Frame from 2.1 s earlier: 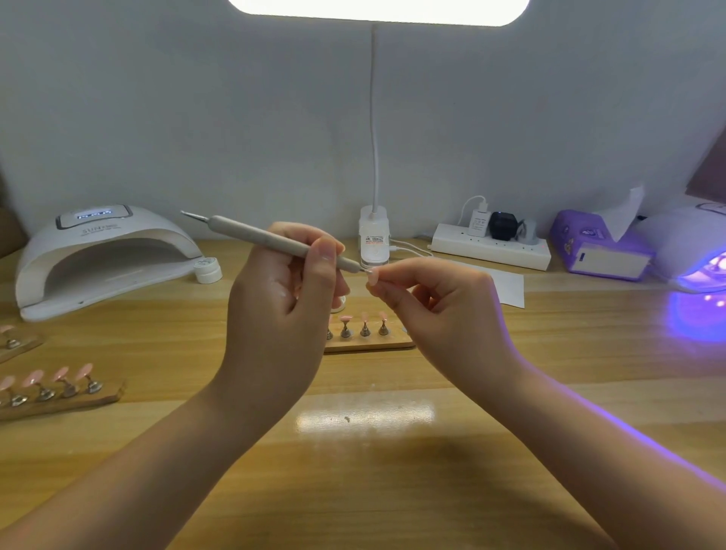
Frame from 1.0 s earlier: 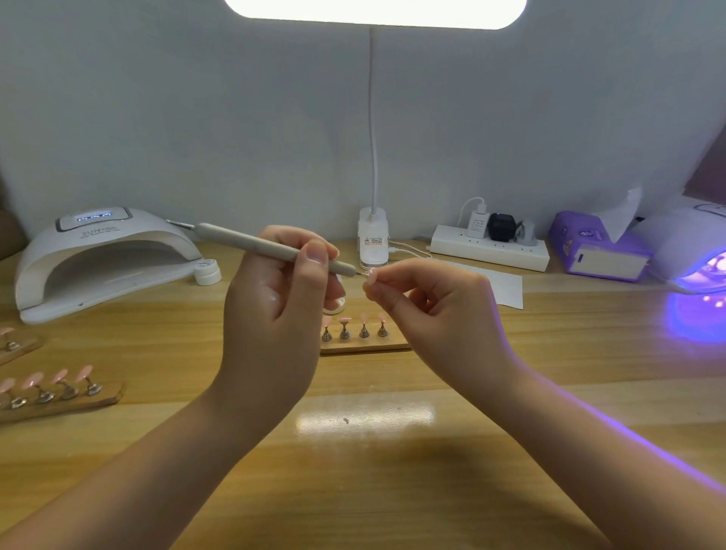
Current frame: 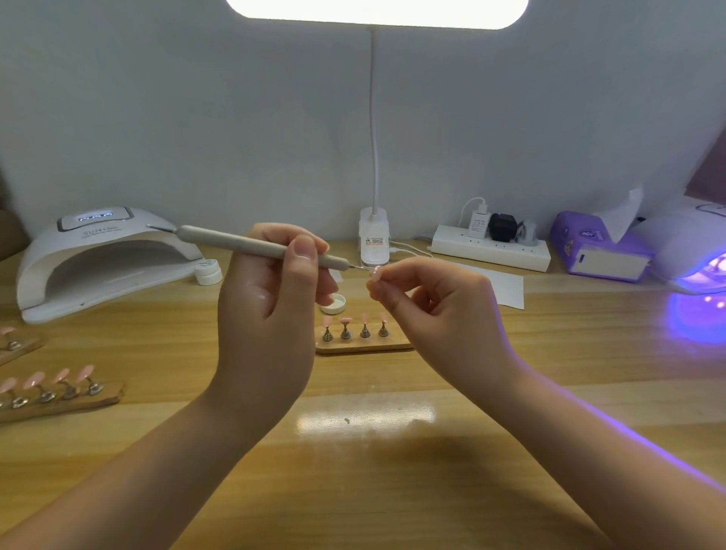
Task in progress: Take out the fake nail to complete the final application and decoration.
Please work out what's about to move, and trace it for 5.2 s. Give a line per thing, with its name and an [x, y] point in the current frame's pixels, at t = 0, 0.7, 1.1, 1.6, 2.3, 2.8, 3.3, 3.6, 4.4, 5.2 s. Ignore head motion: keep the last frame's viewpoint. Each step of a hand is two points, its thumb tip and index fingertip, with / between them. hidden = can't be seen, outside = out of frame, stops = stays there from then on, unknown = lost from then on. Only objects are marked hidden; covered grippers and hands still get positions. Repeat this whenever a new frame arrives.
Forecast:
gray dotting pen: [261, 247] [268, 249] [269, 250] [275, 253] [279, 255] [278, 255] [278, 257] [268, 251] [259, 275] [260, 300]
pink fake nail on metal peg: [375, 274] [376, 275] [375, 276] [374, 276] [374, 276] [374, 276] [373, 276] [376, 276] [407, 263] [409, 306]
left hand: [303, 237]/[326, 249] [314, 242]/[332, 250] [315, 241]/[334, 250] [320, 246]/[338, 257] [322, 246]/[340, 260] [322, 247]/[340, 258] [322, 248]/[340, 260] [312, 242]/[331, 254] [284, 261]/[301, 271] [279, 287]/[295, 295]
right hand: [373, 288]/[368, 277] [373, 288]/[368, 278] [372, 289]/[368, 281] [373, 290]/[366, 277] [374, 288]/[367, 275] [373, 289]/[366, 276] [373, 289]/[366, 278] [373, 289]/[368, 280] [402, 273]/[401, 261] [405, 307]/[405, 310]

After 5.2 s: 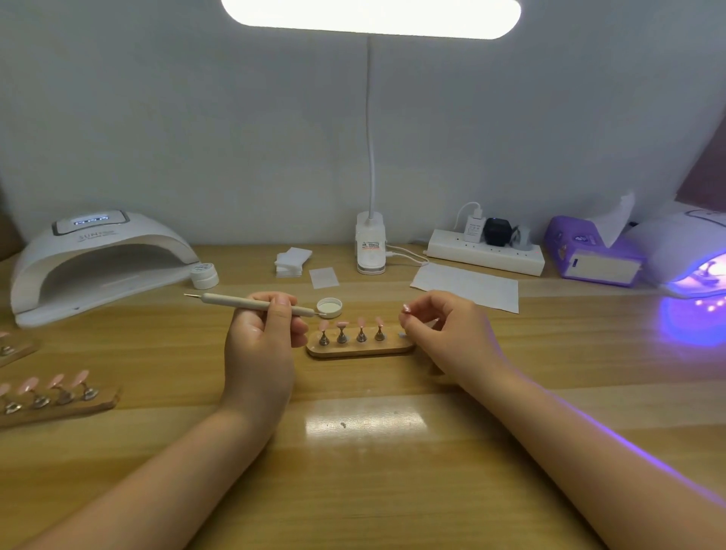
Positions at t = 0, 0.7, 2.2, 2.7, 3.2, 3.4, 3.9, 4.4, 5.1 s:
gray dotting pen: [256, 305] [263, 307] [310, 294] [310, 300] [305, 304] [301, 302] [307, 301] [305, 298] [276, 257]
pink fake nail on metal peg: [405, 311] [403, 327] stops
small white gel jar: hidden [433, 307] [375, 320] [377, 323] [375, 325] [373, 326] [372, 323] [372, 324] [373, 301]
left hand: [276, 292]/[291, 299] [286, 294]/[302, 305] [346, 289]/[351, 295] [342, 295]/[349, 301] [341, 305]/[346, 305] [340, 303]/[344, 306] [344, 301]/[343, 309] [340, 294]/[341, 304] [289, 234]/[306, 264]
right hand: [401, 311]/[401, 315] [400, 331]/[404, 333] [365, 337]/[384, 311] [365, 343]/[386, 315] [364, 345]/[382, 323] [363, 346]/[379, 321] [364, 344]/[374, 317] [363, 345]/[369, 316] [356, 319]/[380, 306]

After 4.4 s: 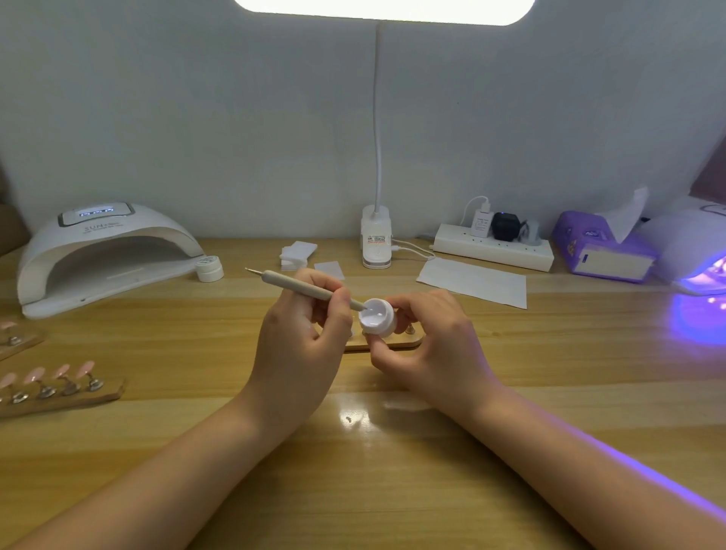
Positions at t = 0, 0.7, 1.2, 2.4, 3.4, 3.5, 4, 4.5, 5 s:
gray dotting pen: [311, 290] [282, 248] [295, 224] [279, 227] [283, 258] [286, 257] [285, 255] [279, 256] [272, 278]
small white gel jar: [378, 318] [380, 294] [375, 290] [370, 297] [371, 287] [371, 288] [377, 284] [431, 279] [437, 310]
left hand: [346, 286]/[347, 297] [295, 225]/[312, 256] [338, 225]/[337, 246] [308, 213]/[315, 248] [301, 234]/[313, 262] [305, 233]/[315, 265] [305, 234]/[318, 249] [304, 244]/[315, 249] [293, 268]/[306, 268]
right hand: [368, 339]/[375, 310] [362, 312]/[387, 300] [360, 314]/[377, 285] [353, 321]/[371, 295] [353, 309]/[376, 292] [352, 310]/[377, 295] [359, 303]/[383, 290] [420, 288]/[432, 273] [428, 311]/[436, 302]

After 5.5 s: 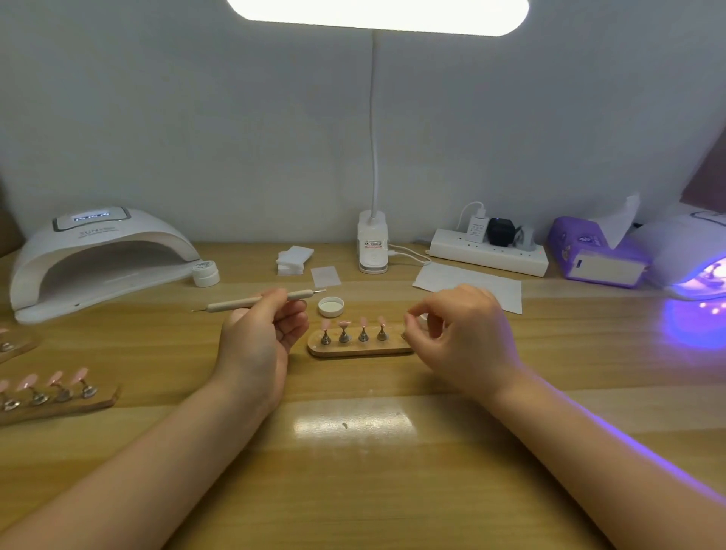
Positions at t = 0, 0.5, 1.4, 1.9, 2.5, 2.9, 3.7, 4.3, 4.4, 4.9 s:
gray dotting pen: [259, 301] [275, 308] [278, 311] [268, 311] [262, 231] [282, 233] [293, 248] stops
pink fake nail on metal peg: [382, 329] [382, 329] [386, 325] [402, 290] [384, 270] [380, 272] [377, 279] stops
left hand: [283, 288]/[291, 287] [297, 299]/[305, 301] [300, 300]/[308, 301] [287, 298]/[296, 303] [304, 222]/[326, 233] [334, 226]/[350, 237] [347, 242]/[356, 251] [347, 247]/[356, 253] stops
right hand: [408, 316]/[410, 321] [382, 332]/[391, 345] [384, 319]/[383, 324] [396, 294]/[394, 296] [379, 272]/[376, 273] [374, 280]/[374, 277] [373, 289]/[370, 282] stops

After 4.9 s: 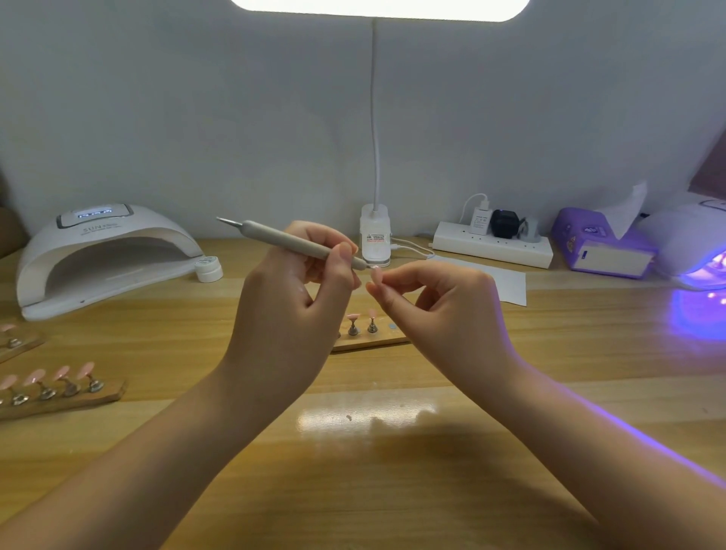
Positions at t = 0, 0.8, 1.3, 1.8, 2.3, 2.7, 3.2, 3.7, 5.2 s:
gray dotting pen: [298, 244] [289, 242] [296, 244] [298, 246] [295, 247] [297, 249] [298, 250] [289, 247] [292, 303]
pink fake nail on metal peg: [377, 274] [378, 274] [379, 272] [379, 273] [382, 271] [381, 270] [380, 271] [382, 273] [392, 321]
left hand: [347, 240]/[356, 246] [337, 233]/[350, 242] [349, 241]/[359, 250] [351, 245]/[360, 251] [346, 242]/[356, 250] [349, 242]/[359, 252] [350, 244]/[359, 252] [341, 235]/[351, 242] [321, 292]/[331, 293]
right hand: [372, 282]/[370, 277] [374, 279]/[371, 276] [374, 278]/[371, 272] [374, 281]/[371, 274] [377, 279]/[375, 273] [374, 280]/[373, 272] [375, 279]/[372, 273] [377, 282]/[375, 276] [452, 267]/[454, 287]

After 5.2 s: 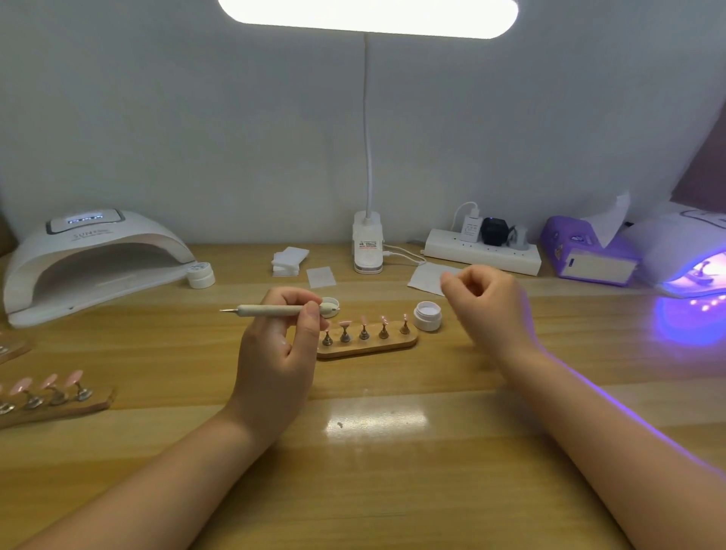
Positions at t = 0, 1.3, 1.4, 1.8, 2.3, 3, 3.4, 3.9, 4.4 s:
gray dotting pen: [284, 311] [287, 281] [293, 279] [304, 280] [310, 284] [306, 282] [285, 266] [284, 276] [269, 282]
small white gel jar: [428, 316] [400, 295] [389, 296] [372, 305] [371, 306] [370, 306] [369, 305] [369, 294] [398, 280]
left hand: [313, 300]/[323, 301] [329, 274]/[340, 278] [336, 273]/[347, 279] [344, 276]/[355, 283] [345, 282]/[356, 291] [343, 276]/[352, 287] [306, 251]/[326, 269] [299, 256]/[322, 277] [286, 267]/[301, 265]
right hand: [443, 275]/[444, 294] [389, 312]/[412, 290] [378, 316]/[402, 289] [364, 323]/[384, 294] [365, 324]/[385, 296] [362, 324]/[385, 296] [357, 324]/[385, 296] [353, 313]/[380, 290] [384, 293]/[407, 280]

